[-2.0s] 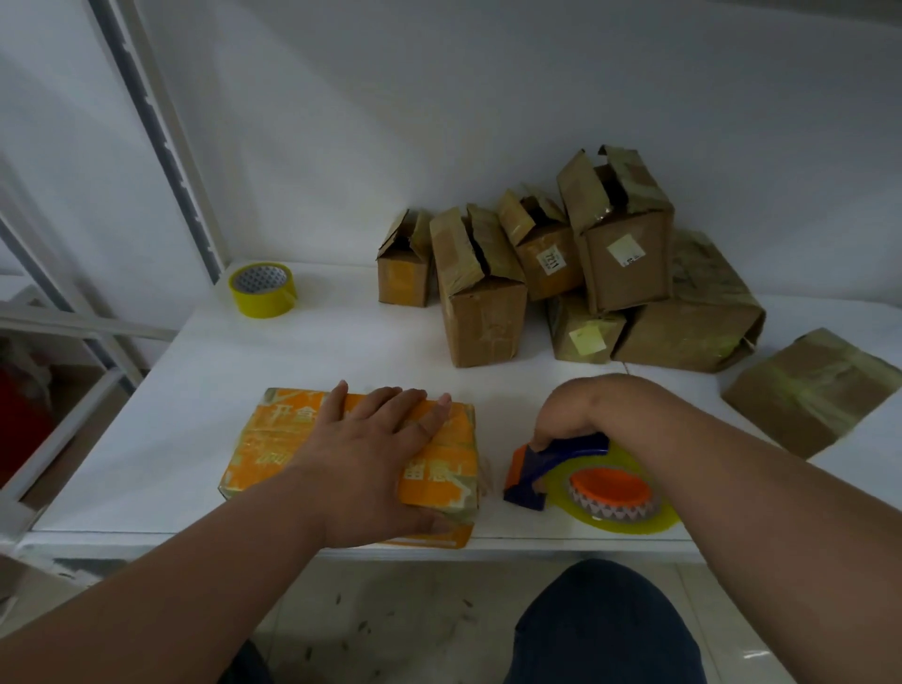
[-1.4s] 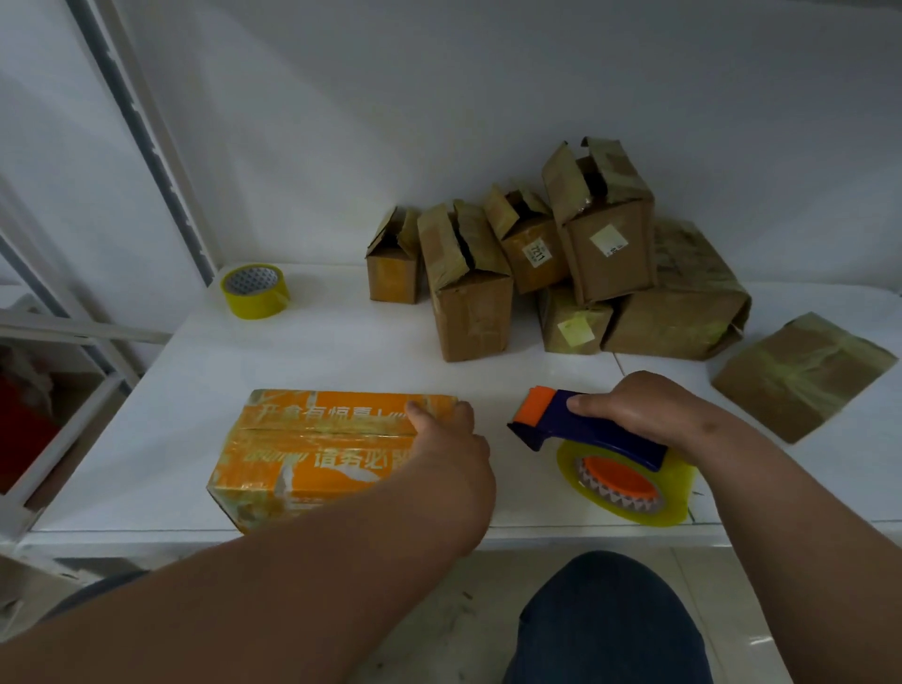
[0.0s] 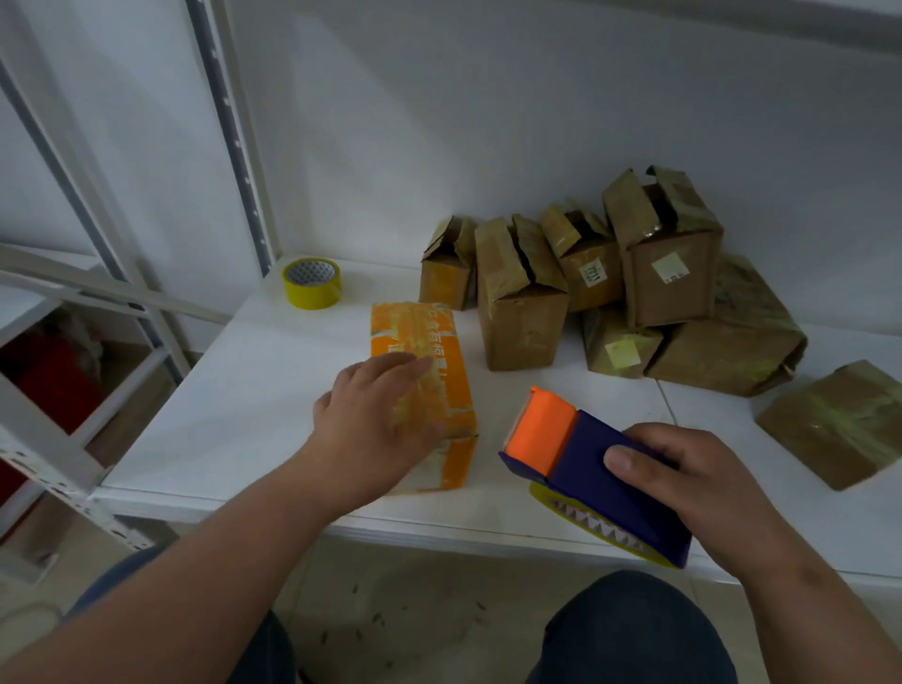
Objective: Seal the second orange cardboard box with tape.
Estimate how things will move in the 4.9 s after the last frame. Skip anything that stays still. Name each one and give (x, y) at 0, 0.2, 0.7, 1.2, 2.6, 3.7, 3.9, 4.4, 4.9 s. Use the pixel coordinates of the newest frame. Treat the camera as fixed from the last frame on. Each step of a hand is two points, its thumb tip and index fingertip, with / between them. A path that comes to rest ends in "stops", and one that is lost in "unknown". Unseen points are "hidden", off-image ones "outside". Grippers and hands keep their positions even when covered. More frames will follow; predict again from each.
blue and orange tape dispenser with tape roll: (598, 479) (579, 495) (548, 520) (558, 482) (562, 417) (584, 457) (623, 465) (554, 461) (577, 478)
left hand: (453, 416)/(429, 351) (454, 389)/(468, 422) (446, 451)/(443, 479) (342, 381)/(345, 402) (363, 430)/(362, 426) (455, 455)/(438, 367) (460, 455)/(442, 367) (469, 441)/(442, 367) (459, 433)/(445, 368)
right hand: (611, 452)/(603, 466) (611, 473)/(583, 479) (566, 505)/(554, 505) (570, 480)/(554, 468) (528, 392)/(550, 406) (557, 421)/(579, 447) (587, 430)/(618, 456) (495, 432)/(536, 427) (532, 429)/(561, 439)

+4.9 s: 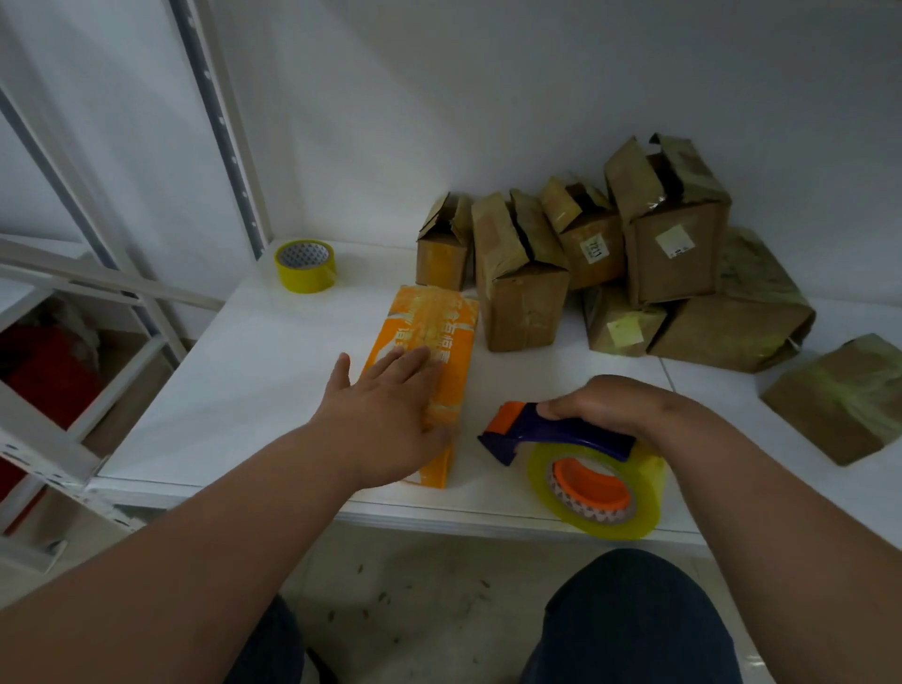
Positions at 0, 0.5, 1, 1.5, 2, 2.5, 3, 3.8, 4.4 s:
orange printed cardboard box: (416, 381) (434, 393) (423, 402) (392, 391) (403, 389) (403, 389) (403, 389) (403, 389) (408, 383)
blue and orange tape dispenser with tape roll: (578, 460) (637, 445) (642, 422) (627, 432) (601, 435) (578, 438) (562, 411) (599, 343) (571, 376)
left hand: (457, 417)/(441, 350) (396, 446)/(439, 370) (375, 441)/(426, 363) (373, 382)/(388, 352) (446, 363)/(447, 337) (480, 378)/(479, 398) (434, 368)/(440, 370) (326, 405)/(332, 401) (377, 419)/(349, 401)
right hand: (532, 410)/(561, 420) (607, 393)/(635, 438) (631, 369)/(637, 410) (620, 389)/(625, 423) (605, 405)/(599, 424) (595, 412)/(579, 427) (578, 397)/(555, 400) (553, 325)/(588, 332) (528, 360)/(566, 370)

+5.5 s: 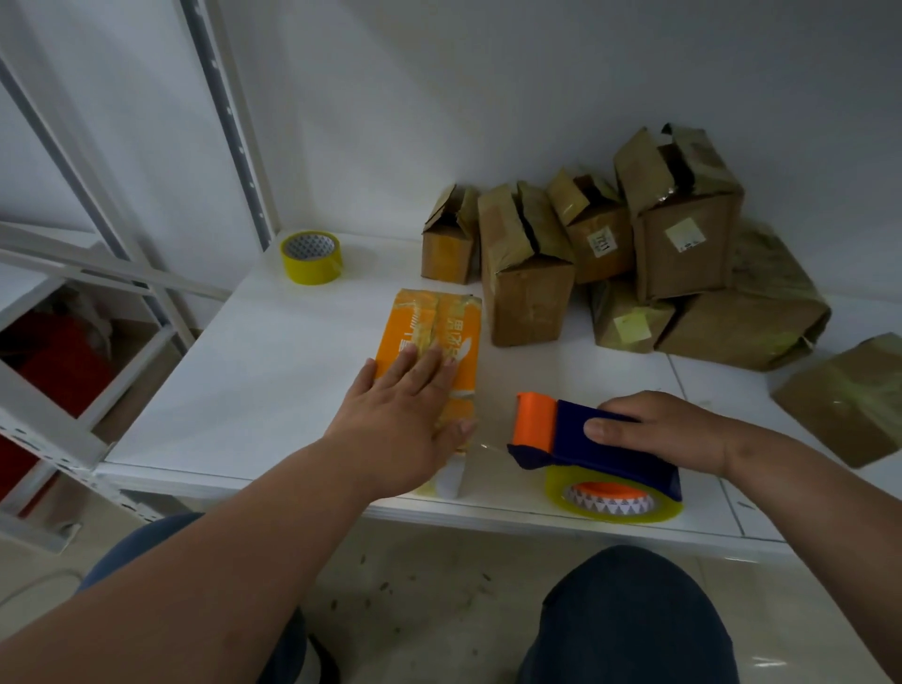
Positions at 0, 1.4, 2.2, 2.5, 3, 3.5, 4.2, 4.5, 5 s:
orange printed cardboard box: (424, 388) (423, 380) (410, 410) stops
blue and orange tape dispenser with tape roll: (598, 454) (616, 435) (595, 400) (579, 414) (575, 423) (574, 429) (571, 416) (559, 400) (536, 366)
left hand: (473, 413)/(456, 349) (462, 451)/(457, 363) (475, 322)/(490, 349) (491, 371)/(497, 377) (478, 374)/(493, 385) (479, 383)/(488, 392) (462, 389)/(471, 381) (453, 370)/(461, 366) (427, 316)/(437, 327)
right hand: (573, 416)/(588, 442) (580, 384)/(621, 422) (604, 373)/(602, 391) (599, 394)/(575, 393) (599, 398)/(574, 409) (593, 402)/(575, 417) (581, 396)/(565, 397) (575, 383)/(555, 374) (561, 357)/(540, 353)

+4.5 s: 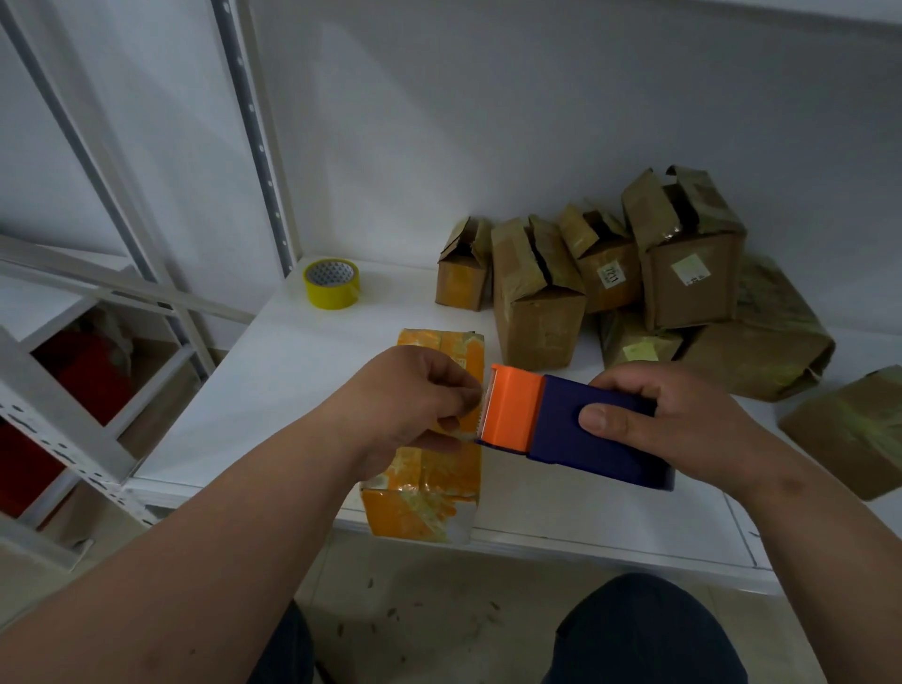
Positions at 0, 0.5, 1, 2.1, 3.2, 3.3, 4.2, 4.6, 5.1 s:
orange printed cardboard box: (427, 434) (427, 434) (427, 434) (427, 434) (407, 452) (405, 458) stops
blue and orange tape dispenser with tape roll: (576, 427) (554, 395) (600, 375) (573, 346) (552, 392) (553, 397) (556, 408) (555, 400) (565, 399)
left hand: (474, 396)/(481, 392) (450, 345)/(460, 356) (391, 318)/(396, 320) (382, 338)/(375, 338) (432, 349)/(422, 321) (421, 349)/(423, 318) (382, 372)/(386, 357) (432, 338)/(406, 303) (457, 384)/(436, 333)
right hand: (592, 411)/(572, 402) (579, 387)/(556, 382) (603, 352)/(593, 365) (547, 325)/(567, 341) (529, 362)/(545, 382) (531, 369)/(542, 387) (538, 378)/(553, 399) (533, 371)/(548, 389) (559, 372)/(561, 394)

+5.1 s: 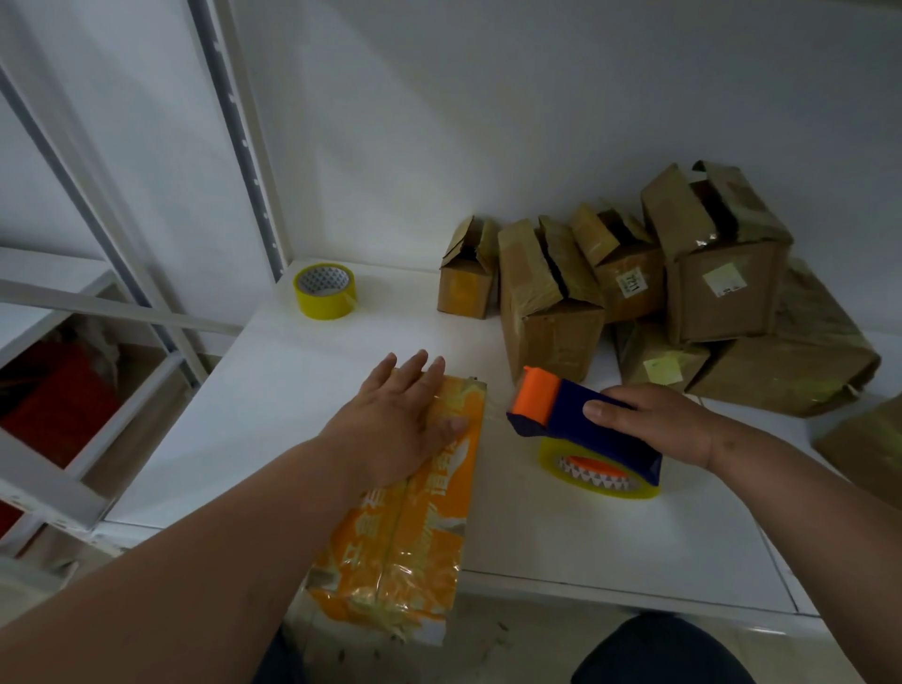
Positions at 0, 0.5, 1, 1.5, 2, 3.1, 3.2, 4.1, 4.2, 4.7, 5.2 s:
blue and orange tape dispenser with tape roll: (586, 432) (593, 431) (598, 427) (591, 429) (582, 460) (614, 546) (613, 554) (591, 521) (606, 510) (623, 436) (586, 419)
left hand: (465, 416)/(440, 353) (465, 416)/(442, 354) (467, 418)/(443, 354) (468, 418)/(442, 353) (466, 415)/(433, 346) (525, 461)/(528, 470) (521, 471)/(526, 474) (469, 431)/(473, 453) (428, 408)/(432, 421) (366, 346)/(367, 356) (356, 350)/(356, 361)
right hand: (580, 402)/(581, 423) (582, 401)/(585, 420) (562, 399)/(582, 416) (544, 405)/(577, 419) (537, 412)/(560, 418) (665, 537)/(611, 517) (675, 552)/(606, 518) (594, 511)/(584, 494) (605, 496)/(607, 493) (610, 399)/(617, 424) (563, 382)/(574, 410)

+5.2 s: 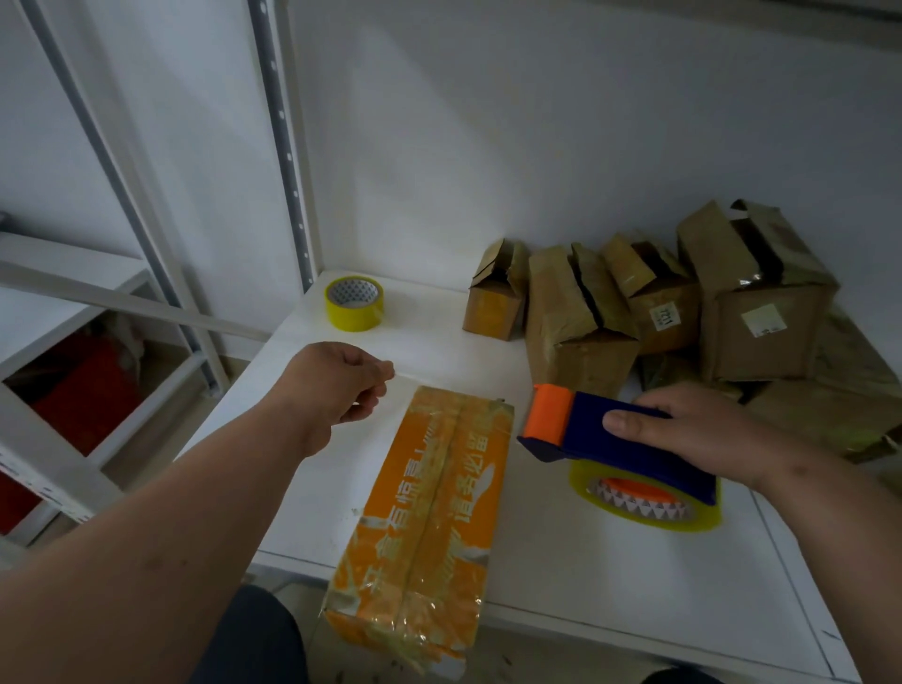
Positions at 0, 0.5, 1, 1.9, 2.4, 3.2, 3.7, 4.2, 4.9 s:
orange printed cardboard box: (427, 522) (435, 520) (428, 532) (427, 530) (430, 531) (426, 522) (455, 453) stops
blue and orange tape dispenser with tape roll: (623, 454) (607, 469) (602, 469) (658, 477) (604, 477) (668, 534) (656, 540) (648, 585) outside
left hand: (389, 366)/(388, 377) (405, 400)/(401, 396) (496, 435)/(473, 374) (495, 435)/(475, 372) (499, 440)/(476, 372) (482, 538)/(436, 417) (485, 434)/(445, 383) (540, 451)/(542, 471) (505, 611)/(528, 613)
right hand: (603, 415)/(609, 444) (580, 431)/(590, 453) (579, 430)/(592, 452) (627, 444)/(654, 469) (549, 432)/(588, 443) (651, 469)/(664, 524) (679, 507)/(674, 549) (688, 559)/(655, 567) outside

